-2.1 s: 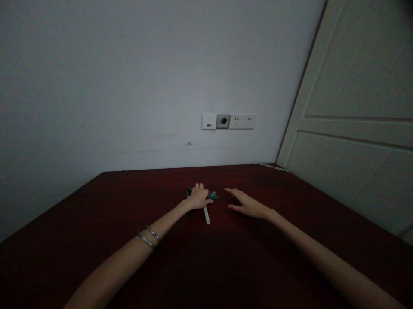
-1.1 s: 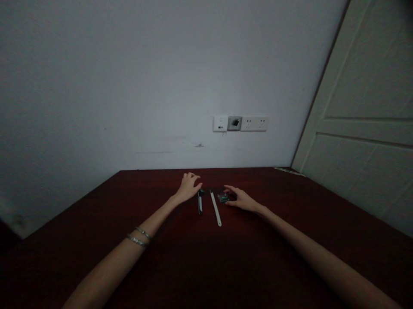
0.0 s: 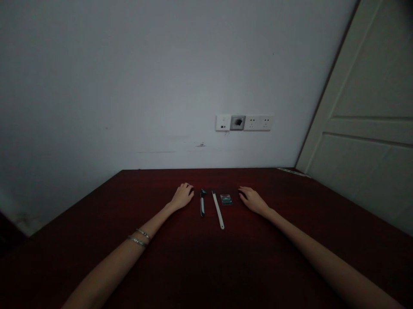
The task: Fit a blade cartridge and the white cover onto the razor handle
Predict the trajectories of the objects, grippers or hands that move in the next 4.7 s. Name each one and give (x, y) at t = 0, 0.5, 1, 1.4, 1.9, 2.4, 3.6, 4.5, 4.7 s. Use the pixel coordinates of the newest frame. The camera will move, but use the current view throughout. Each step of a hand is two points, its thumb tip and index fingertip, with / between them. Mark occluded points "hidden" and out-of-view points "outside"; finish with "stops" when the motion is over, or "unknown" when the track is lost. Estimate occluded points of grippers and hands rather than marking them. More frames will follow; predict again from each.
silver and black razor handle: (202, 205) (202, 205) (202, 205) (203, 203) (205, 195) (213, 188) (222, 195) (225, 200) (225, 200)
green and black blade cartridge: (203, 191) (203, 191) (203, 191) (204, 192) (207, 182) (219, 178) (216, 185) (217, 192) (214, 196)
left hand: (193, 191)/(194, 189) (193, 192)/(194, 189) (201, 194)/(196, 195) (206, 205)/(199, 207) (206, 197)/(201, 203) (218, 197)/(214, 204) (209, 173)/(221, 180) (213, 181)/(227, 186) (213, 181)/(227, 186)
right hand: (240, 194)/(237, 190) (241, 195)/(237, 190) (240, 195)/(237, 191) (241, 195)/(237, 190) (243, 189)/(240, 183) (220, 191)/(216, 190) (217, 196)/(220, 201) (221, 195)/(220, 210) (221, 194)/(221, 211)

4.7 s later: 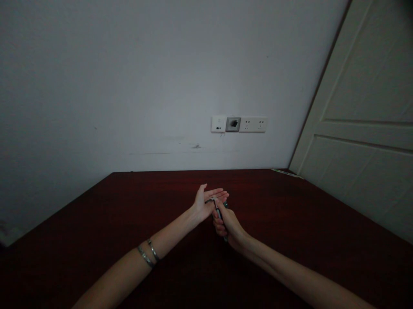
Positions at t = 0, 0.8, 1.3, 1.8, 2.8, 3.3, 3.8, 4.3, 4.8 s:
silver and black razor handle: (219, 217) (218, 216) (217, 204) (214, 187) (205, 180) (203, 185) (206, 190) stops
green and black blade cartridge: (209, 201) (195, 202) (194, 204) (194, 204) (194, 204) (194, 204) hidden hidden hidden
white toothbrush: (213, 219) (213, 219) (213, 219) (213, 219) (213, 215) (232, 187) (228, 178) (227, 182) (226, 185)
left hand: (208, 185)/(222, 189) (193, 184)/(201, 189) (194, 180)/(197, 185) (217, 197)/(216, 186) (211, 185)/(210, 184) (210, 189)/(207, 187) (208, 195)/(209, 194) stops
right hand: (216, 199)/(216, 216) (216, 199)/(213, 214) (216, 194)/(212, 195) (211, 185)/(212, 182) (211, 213)/(211, 205) (233, 190)/(229, 177) (240, 187)/(227, 177) (244, 189)/(227, 181) (241, 191)/(226, 183)

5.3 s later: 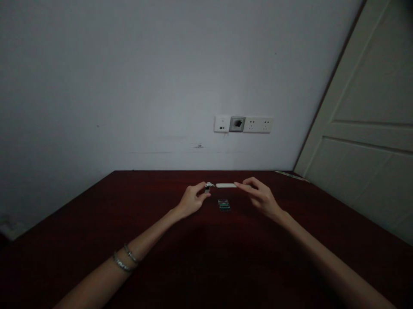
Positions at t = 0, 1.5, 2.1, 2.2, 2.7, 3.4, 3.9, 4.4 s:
silver and black razor handle: (208, 189) (213, 198) (210, 192) (209, 194) (208, 191) (210, 191) (210, 192) (208, 186)
white toothbrush: (236, 185) (232, 182) (223, 197) (220, 206) (221, 194) (220, 197) (220, 198) (209, 210)
left hand: (210, 195)/(211, 193) (219, 201)/(216, 198) (215, 198)/(213, 195) (214, 197)/(213, 194) (213, 196)/(212, 193) (214, 196)/(212, 194) (212, 196)/(211, 195) (211, 193)/(210, 191)
right hand: (248, 192)/(233, 184) (246, 188)/(233, 180) (221, 199)/(218, 203) (221, 202)/(218, 207) (219, 199)/(217, 205) (217, 201)/(214, 207) (217, 203)/(215, 208) (210, 210)/(207, 215)

